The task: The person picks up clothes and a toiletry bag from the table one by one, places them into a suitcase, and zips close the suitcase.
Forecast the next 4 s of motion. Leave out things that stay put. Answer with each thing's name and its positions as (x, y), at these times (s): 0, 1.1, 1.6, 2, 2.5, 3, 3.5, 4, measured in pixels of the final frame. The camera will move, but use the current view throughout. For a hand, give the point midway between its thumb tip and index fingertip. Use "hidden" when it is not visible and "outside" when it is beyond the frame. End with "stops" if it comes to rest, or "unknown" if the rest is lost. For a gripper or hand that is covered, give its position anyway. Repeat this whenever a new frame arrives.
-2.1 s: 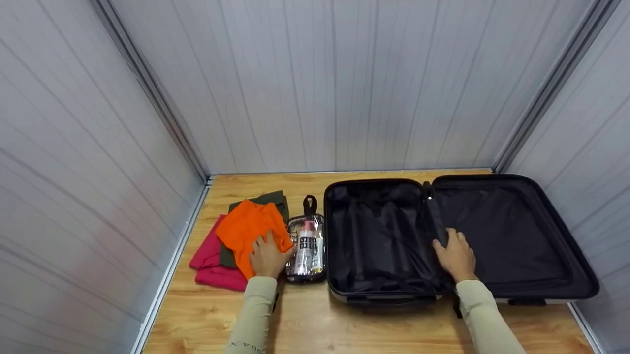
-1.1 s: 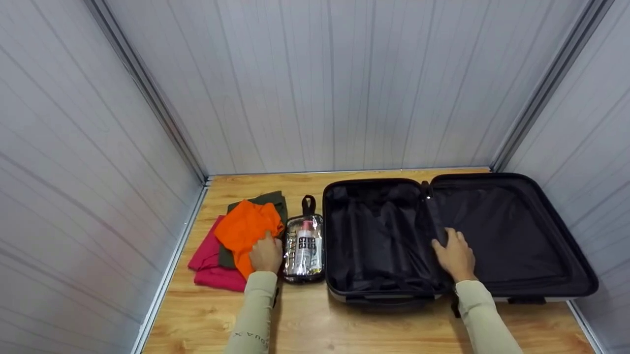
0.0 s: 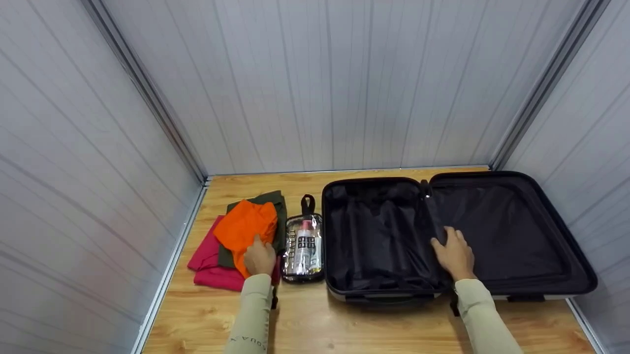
folded orange garment: (246, 230) (243, 225) (241, 225) (243, 223) (243, 222) (247, 223) (253, 222) (258, 216)
left hand: (260, 240) (244, 238) (239, 232) (239, 229) (242, 230) (243, 228) (244, 220) (247, 213)

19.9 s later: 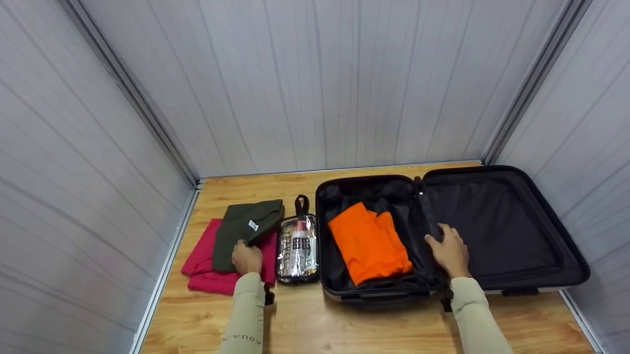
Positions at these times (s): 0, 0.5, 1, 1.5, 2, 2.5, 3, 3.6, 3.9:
folded dark green shirt: (245, 230) (244, 230) (245, 232) (245, 231) (245, 228) (246, 226) (249, 219) (253, 213) (255, 211)
left hand: (246, 245) (245, 244) (246, 242) (245, 237) (237, 233) (229, 227) (227, 222) (227, 213) (227, 208)

